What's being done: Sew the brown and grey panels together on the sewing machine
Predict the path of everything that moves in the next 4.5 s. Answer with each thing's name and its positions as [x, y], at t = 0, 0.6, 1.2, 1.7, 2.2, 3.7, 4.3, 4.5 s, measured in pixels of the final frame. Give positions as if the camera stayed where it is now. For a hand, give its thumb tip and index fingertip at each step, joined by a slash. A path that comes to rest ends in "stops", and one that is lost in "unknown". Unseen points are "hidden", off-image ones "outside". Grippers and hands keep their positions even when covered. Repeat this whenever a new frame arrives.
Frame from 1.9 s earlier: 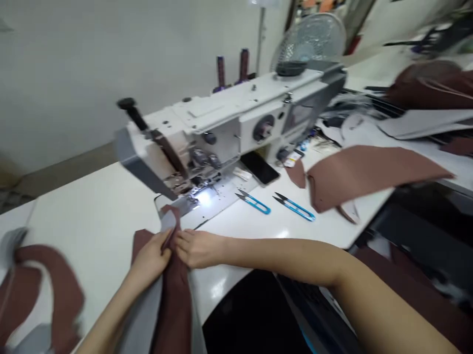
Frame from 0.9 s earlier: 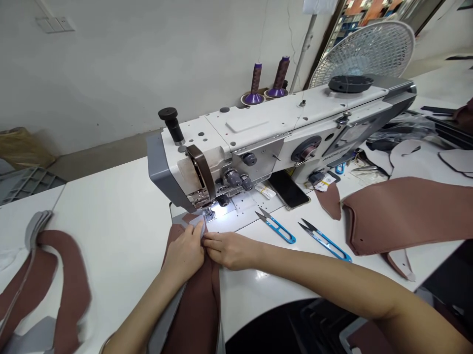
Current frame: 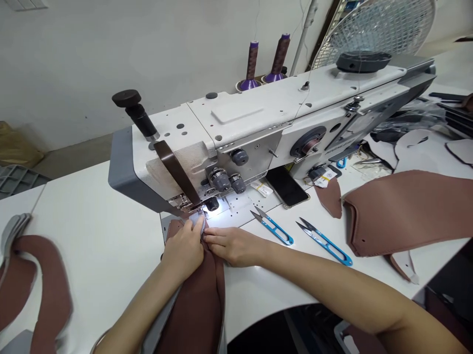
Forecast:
long brown panel: [198, 300] [203, 305] [203, 301] [202, 314] [203, 299] [201, 300] [198, 301] [196, 297]
narrow grey fabric strip: [164, 310] [151, 295] [174, 308] [189, 238] [185, 279] [182, 247] [183, 237] [182, 230]
left hand: [193, 241]/[202, 218] [192, 243]/[198, 225] [198, 236]/[203, 219] [187, 264]/[200, 236] [197, 246]/[204, 225] [197, 247]/[205, 226] [197, 245]/[206, 227] [197, 240]/[206, 223]
right hand: [213, 251]/[210, 248] [213, 254]/[210, 246] [209, 248]/[203, 236] [213, 267]/[207, 252] [208, 255]/[203, 242] [210, 263]/[206, 252] [208, 260]/[205, 250] [208, 257]/[204, 248]

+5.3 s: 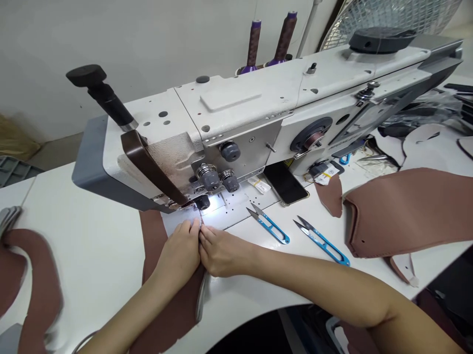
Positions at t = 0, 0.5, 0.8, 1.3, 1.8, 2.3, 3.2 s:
long brown panel: [181, 293] [156, 241] [153, 240] [148, 236] [148, 232] [145, 230] [127, 219]
narrow grey fabric strip: [174, 221] [174, 218] [175, 216] [182, 213] [183, 212] [190, 216] hidden
left hand: [191, 235]/[200, 225] [188, 232]/[197, 221] [191, 227]/[200, 228] [188, 226]/[198, 219] [193, 227]/[198, 229] [192, 228]/[197, 225] [185, 220]/[190, 224]
right hand: [201, 250]/[198, 241] [202, 249]/[198, 240] [200, 243]/[194, 230] [204, 251]/[197, 242] [201, 248]/[196, 238] [203, 253]/[197, 247] [191, 255]/[188, 231]

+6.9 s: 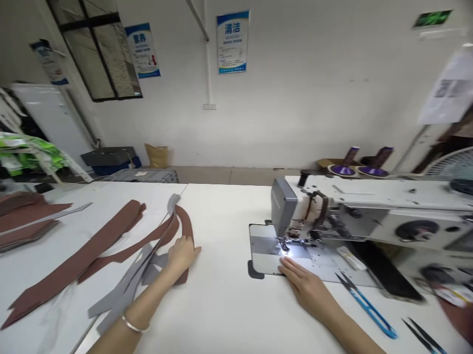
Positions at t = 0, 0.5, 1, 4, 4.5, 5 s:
narrow curved brown strip: [152, 246] [202, 251] [253, 257] hidden hidden [256, 295]
wide brown panel with grey backing: outside outside outside outside [370, 322] [214, 270]
right hand: [292, 275]/[279, 265] [293, 274]/[281, 265] [247, 257]/[249, 253] unknown

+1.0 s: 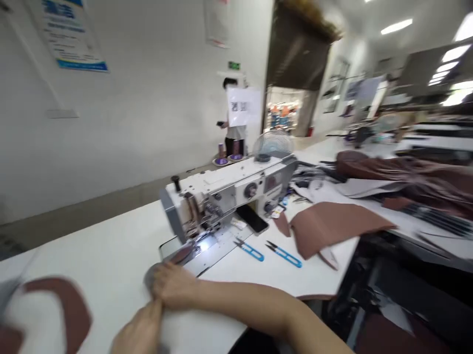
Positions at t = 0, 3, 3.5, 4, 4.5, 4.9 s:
narrow curved brown strip: [164, 290] hidden hidden [176, 332] [175, 330] [179, 327]
wide brown panel with grey backing: [336, 222] [399, 188] [246, 276] outside [106, 336] [122, 335]
left hand: [147, 340]/[164, 310] [358, 168]/[355, 173] unknown

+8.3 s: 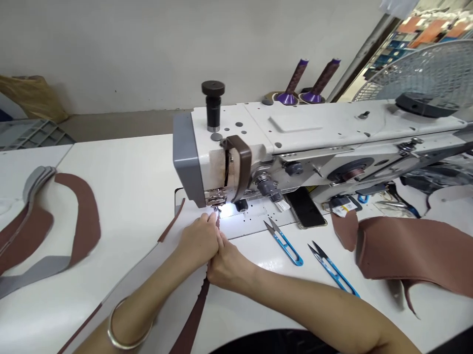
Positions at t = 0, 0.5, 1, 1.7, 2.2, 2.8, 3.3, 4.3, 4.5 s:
narrow curved brown strip: [198, 307] [198, 312] [196, 311] [203, 298] [201, 302] [204, 304] [208, 298] [220, 304] [218, 306]
wide brown panel with grey backing: [148, 280] [147, 283] [158, 287] [171, 271] [168, 271] [172, 272] [173, 272] [183, 277] [181, 278]
left hand: [214, 229]/[215, 215] [212, 232]/[216, 222] [209, 233]/[217, 225] [209, 231]/[217, 217] [207, 238]/[217, 226] [210, 237]/[217, 220] [209, 234]/[217, 217] [209, 234]/[216, 223] [205, 244]/[216, 238]
right hand: [212, 256]/[206, 252] [215, 255]/[209, 254] [208, 257]/[205, 246] [212, 255]/[208, 242] [212, 266]/[206, 253] [214, 255]/[209, 244] [213, 256]/[209, 246] [217, 255]/[211, 245] [216, 262]/[212, 251]

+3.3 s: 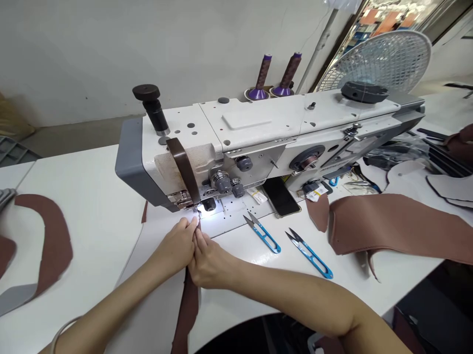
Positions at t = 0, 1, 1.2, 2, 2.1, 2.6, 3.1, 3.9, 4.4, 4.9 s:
narrow curved brown strip: [189, 300] [202, 304] [200, 306] [194, 296] [194, 296] [187, 287] [184, 290] [193, 275] [200, 264] [199, 267]
wide brown panel with grey backing: [154, 280] [164, 284] [162, 286] [165, 253] [165, 253] [164, 247] [162, 241] [154, 235] [153, 229] [153, 227]
left hand: [190, 237]/[198, 219] [189, 237]/[197, 225] [185, 247]/[197, 240] [191, 240]/[199, 232] [191, 239]/[199, 231] [186, 245]/[200, 230] [184, 248]/[197, 225] [179, 230]/[194, 217] [187, 232]/[196, 219] [189, 230]/[198, 222]
right hand: [193, 258]/[190, 249] [197, 256]/[192, 247] [197, 263]/[192, 253] [194, 264]/[192, 252] [194, 262]/[191, 250] [194, 259]/[192, 250] [190, 268]/[188, 255] [198, 245]/[194, 236] [200, 236]/[200, 232] [196, 245]/[192, 234]

